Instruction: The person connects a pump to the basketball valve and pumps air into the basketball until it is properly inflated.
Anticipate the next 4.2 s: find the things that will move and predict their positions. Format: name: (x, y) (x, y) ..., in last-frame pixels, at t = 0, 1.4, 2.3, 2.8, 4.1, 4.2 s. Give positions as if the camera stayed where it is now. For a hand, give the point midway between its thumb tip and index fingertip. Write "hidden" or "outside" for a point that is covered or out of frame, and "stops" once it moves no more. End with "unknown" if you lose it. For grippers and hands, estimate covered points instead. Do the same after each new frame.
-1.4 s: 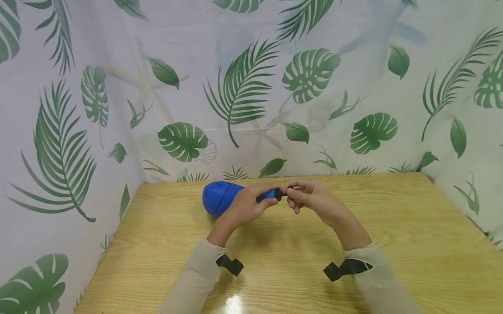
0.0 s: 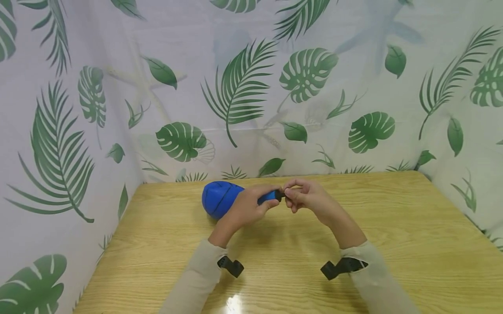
right hand: (290, 189) (290, 189) (310, 177) (291, 189) (303, 181) (305, 179)

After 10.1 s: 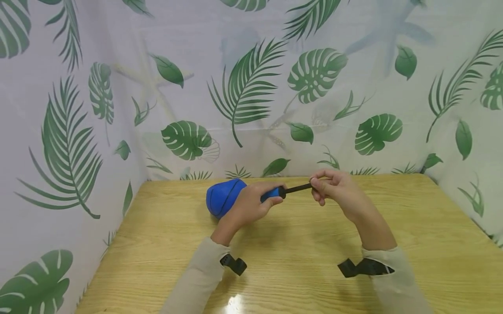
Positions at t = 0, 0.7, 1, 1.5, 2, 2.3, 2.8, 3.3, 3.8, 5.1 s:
right hand: (311, 181) (308, 184) (304, 187) (305, 186) (306, 186) (320, 178) (316, 181) (299, 189) (299, 186) (296, 183)

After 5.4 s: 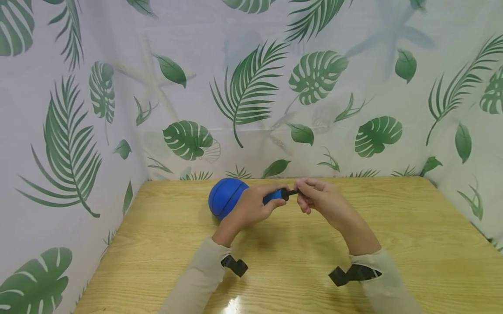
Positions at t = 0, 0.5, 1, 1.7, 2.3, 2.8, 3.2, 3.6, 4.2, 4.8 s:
right hand: (300, 185) (316, 177) (314, 178) (305, 183) (321, 176) (306, 183) (295, 188) (305, 183) (308, 181) (291, 189)

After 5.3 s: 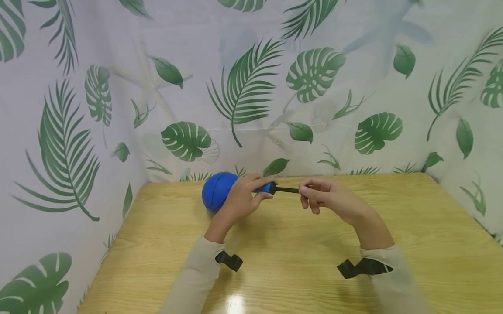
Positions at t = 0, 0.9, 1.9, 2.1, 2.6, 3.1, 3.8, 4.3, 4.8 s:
blue and black hand pump: (264, 188) (275, 197) (266, 189) (265, 187) (274, 195) (275, 195) (265, 187) (275, 194) (269, 188)
left hand: (281, 185) (292, 192) (283, 185) (282, 185) (290, 191) (291, 193) (283, 185) (292, 191) (285, 186)
right hand: (304, 190) (292, 198) (319, 190) (314, 189) (291, 195) (292, 198) (311, 188) (291, 194) (309, 191)

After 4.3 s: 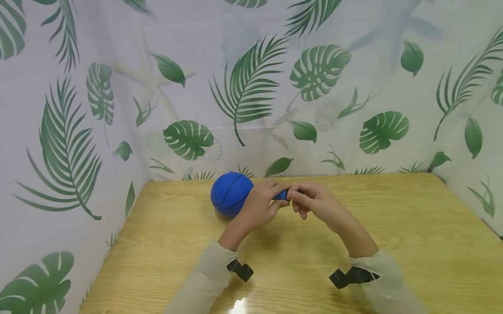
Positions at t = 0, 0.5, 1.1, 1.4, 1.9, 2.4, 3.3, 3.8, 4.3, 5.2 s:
blue and black hand pump: (278, 194) (272, 188) (276, 192) (279, 196) (275, 192) (269, 188) (278, 197) (270, 191) (274, 193) (276, 193)
left hand: (295, 191) (289, 186) (293, 189) (296, 192) (291, 189) (286, 184) (295, 193) (288, 189) (292, 190) (293, 190)
right hand: (294, 194) (313, 192) (303, 191) (295, 195) (302, 196) (321, 184) (294, 196) (313, 194) stops

